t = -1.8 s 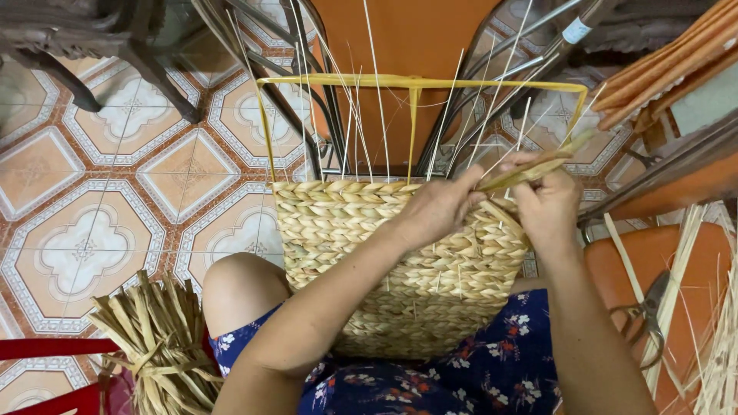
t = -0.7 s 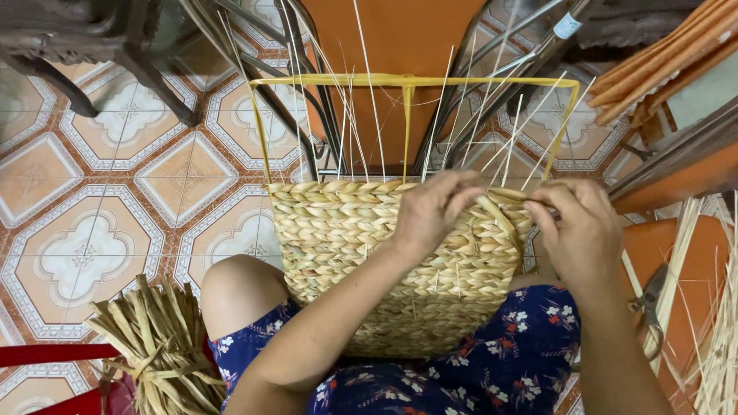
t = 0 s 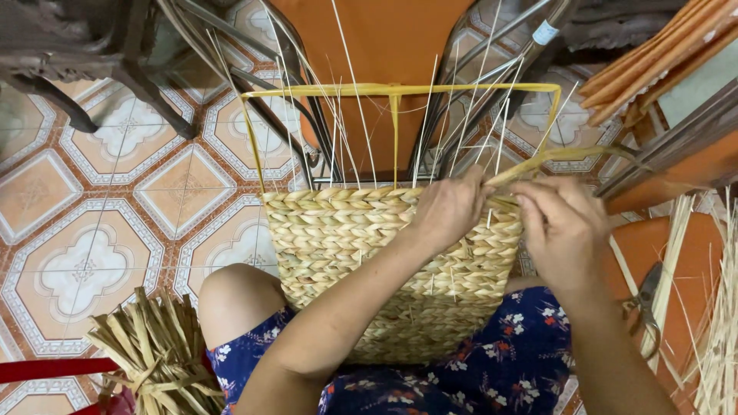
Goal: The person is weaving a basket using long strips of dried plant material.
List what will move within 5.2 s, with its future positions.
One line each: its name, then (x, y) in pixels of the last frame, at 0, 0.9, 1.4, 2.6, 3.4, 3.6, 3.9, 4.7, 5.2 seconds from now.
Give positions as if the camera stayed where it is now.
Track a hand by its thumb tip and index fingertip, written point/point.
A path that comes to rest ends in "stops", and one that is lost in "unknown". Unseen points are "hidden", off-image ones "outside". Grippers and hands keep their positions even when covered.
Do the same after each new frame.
short dried plant strip: (553, 156) (535, 215) (568, 184) (538, 195) (545, 190) (546, 189) (632, 249) (675, 149) (626, 118)
left hand: (491, 188)/(479, 192) (494, 189)/(490, 191) (482, 187)/(486, 190) (512, 196)/(513, 193) (506, 187)/(506, 187) (515, 193)/(521, 183) (505, 163)/(506, 165) (543, 205)/(532, 193) (516, 175)/(514, 174)
right hand: (525, 193)/(523, 187) (520, 197)/(515, 176) (605, 186)/(631, 156) (545, 204)/(545, 194) (551, 194)/(538, 182) (539, 202)/(552, 178) (532, 199)/(539, 192) (575, 173)/(584, 160) (569, 157)/(561, 140)

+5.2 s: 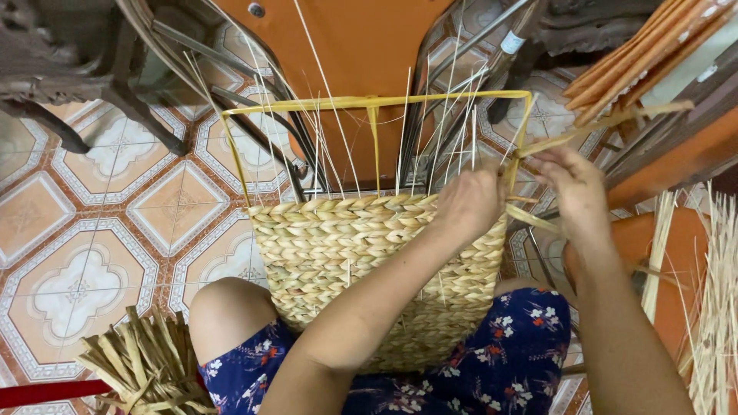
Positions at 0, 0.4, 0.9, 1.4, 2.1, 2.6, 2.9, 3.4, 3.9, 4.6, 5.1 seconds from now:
short dried plant strip: (600, 124) (525, 159) (588, 181) (564, 168) (474, 153) (464, 156) (445, 179) (451, 207) (437, 170) (603, 146) (546, 163)
long dried plant strip: (540, 222) (540, 222) (540, 222) (530, 213) hidden hidden hidden (418, 265) (470, 306) (481, 314) (481, 314)
left hand: (498, 183)/(496, 182) (506, 177)/(502, 184) (507, 178)/(509, 168) (516, 180)/(516, 178) (505, 192)/(497, 195) (503, 171)/(496, 169) (499, 187)/(492, 191) (446, 251)/(454, 256) (474, 219)/(487, 210) (521, 186)/(533, 163) (481, 191)/(477, 172)
right hand: (549, 164)/(540, 148) (539, 160)/(532, 151) (614, 157)/(596, 164) (522, 211)/(539, 186) (519, 191)/(526, 175) (513, 202)/(506, 175) (510, 203)/(502, 181) (523, 203)/(521, 175) (510, 185)/(508, 179) (519, 181)/(515, 175) (506, 192)/(495, 180)

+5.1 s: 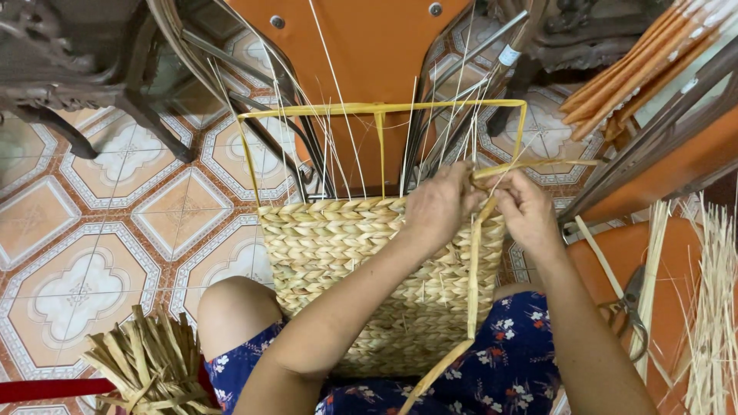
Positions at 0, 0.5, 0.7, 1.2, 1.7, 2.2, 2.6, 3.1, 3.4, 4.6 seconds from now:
short dried plant strip: (536, 165) (445, 194) (409, 213) (470, 200) hidden hidden hidden hidden hidden hidden
long dried plant strip: (473, 305) (473, 305) (473, 305) (473, 305) (380, 222) (547, 80) (529, 83) (359, 205) (358, 209) hidden
left hand: (475, 191)/(471, 174) (441, 194)/(448, 195) (410, 209)/(422, 214) (470, 239)/(461, 224) (438, 178)/(460, 197) (463, 184)/(462, 183) (474, 204)/(475, 210) (442, 205)/(438, 202) (436, 230)/(437, 213) (460, 209)/(463, 202)
right hand: (499, 193)/(489, 182) (494, 188)/(494, 184) (497, 185)/(498, 180) (518, 186)/(508, 176) (482, 203)/(474, 191) (499, 184)/(496, 179) (494, 186)/(488, 180) (479, 190)/(478, 188) (500, 184)/(497, 180) (463, 188)/(457, 185)

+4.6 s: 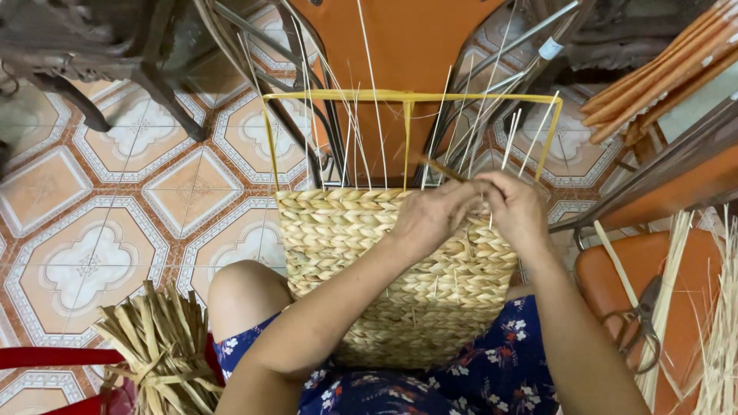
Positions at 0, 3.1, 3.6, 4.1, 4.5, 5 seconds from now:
woven basket on yellow frame: (401, 263) hidden hidden (406, 255) (409, 274) (397, 278)
dried plant strip with blunt end: hidden (136, 347) (39, 381) (172, 336) (356, 273) (481, 221)
left hand: (488, 203)/(491, 196) (118, 335)/(112, 335) outside outside (495, 239)/(495, 228) (487, 219)/(481, 209)

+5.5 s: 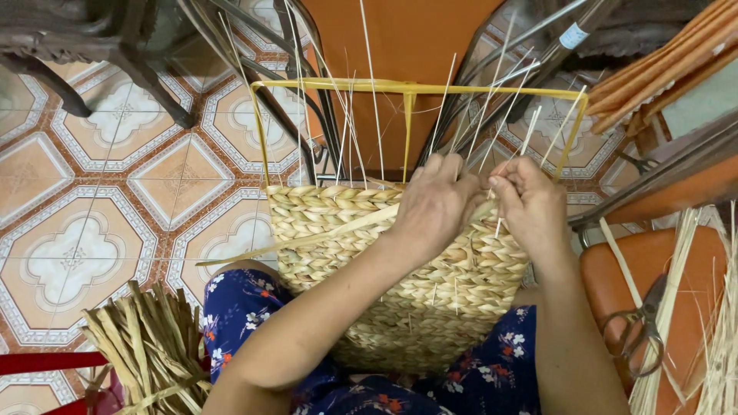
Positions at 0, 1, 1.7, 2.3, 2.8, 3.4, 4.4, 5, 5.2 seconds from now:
long dried plant strip: (329, 234) (329, 234) (329, 234) (357, 155) (356, 167) (320, 222) (408, 221) stops
dried plant strip with blunt end: (479, 164) (465, 78) (349, 196) (328, 194) (330, 256) (330, 256) (486, 80) (339, 182) (314, 198)
left hand: (482, 212)/(475, 194) (480, 180)/(481, 184) (440, 228)/(465, 183) (451, 203)/(445, 195) (444, 163)/(464, 172) (420, 204)/(394, 199) (447, 183)/(448, 184) (409, 192)/(410, 178) (384, 192)/(388, 186)
right hand: (495, 180)/(495, 184) (495, 182)/(492, 176) (490, 181)/(489, 178) (468, 181)/(468, 184) (475, 182)/(465, 181) (468, 177)/(466, 175) (466, 182)/(464, 177) (453, 190)/(443, 184) (453, 181)/(452, 179)

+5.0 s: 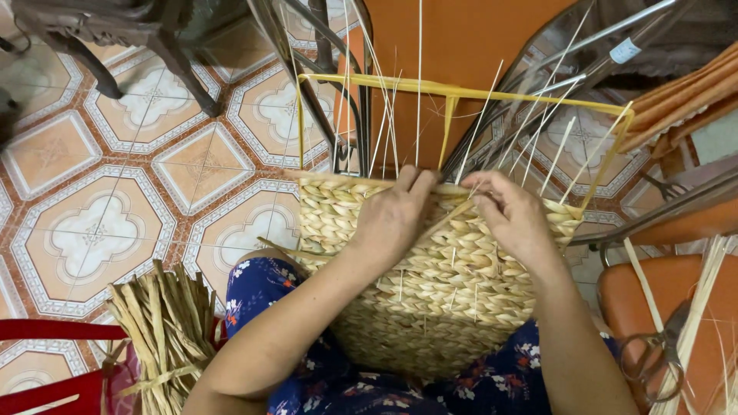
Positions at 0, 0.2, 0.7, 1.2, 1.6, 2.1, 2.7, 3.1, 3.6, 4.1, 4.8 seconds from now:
long dried plant strip: (432, 228) (432, 228) (339, 235) (370, 186) (363, 231) (438, 202) hidden hidden hidden hidden hidden
dried plant strip with blunt end: (369, 182) (342, 196) (345, 202) hidden hidden hidden (318, 227) (381, 226) (381, 226) (381, 226) (309, 240)
left hand: (437, 197)/(438, 183) (411, 195)/(414, 190) (427, 208)/(433, 184) (444, 198)/(438, 190) (460, 174)/(465, 183) (439, 195)/(430, 172) (410, 222)/(429, 181) (430, 191)/(420, 176) (438, 151)/(441, 123) (383, 173)/(396, 171) (415, 190)/(412, 170)
right hand: (480, 198)/(469, 191) (480, 189)/(479, 187) (490, 186)/(485, 185) (468, 185)/(468, 183) (474, 183)/(467, 173) (461, 191)/(450, 188) (475, 176)/(473, 170) (442, 185)/(444, 180) (445, 175)/(444, 181) (459, 176)/(451, 159) (460, 177)/(455, 161)

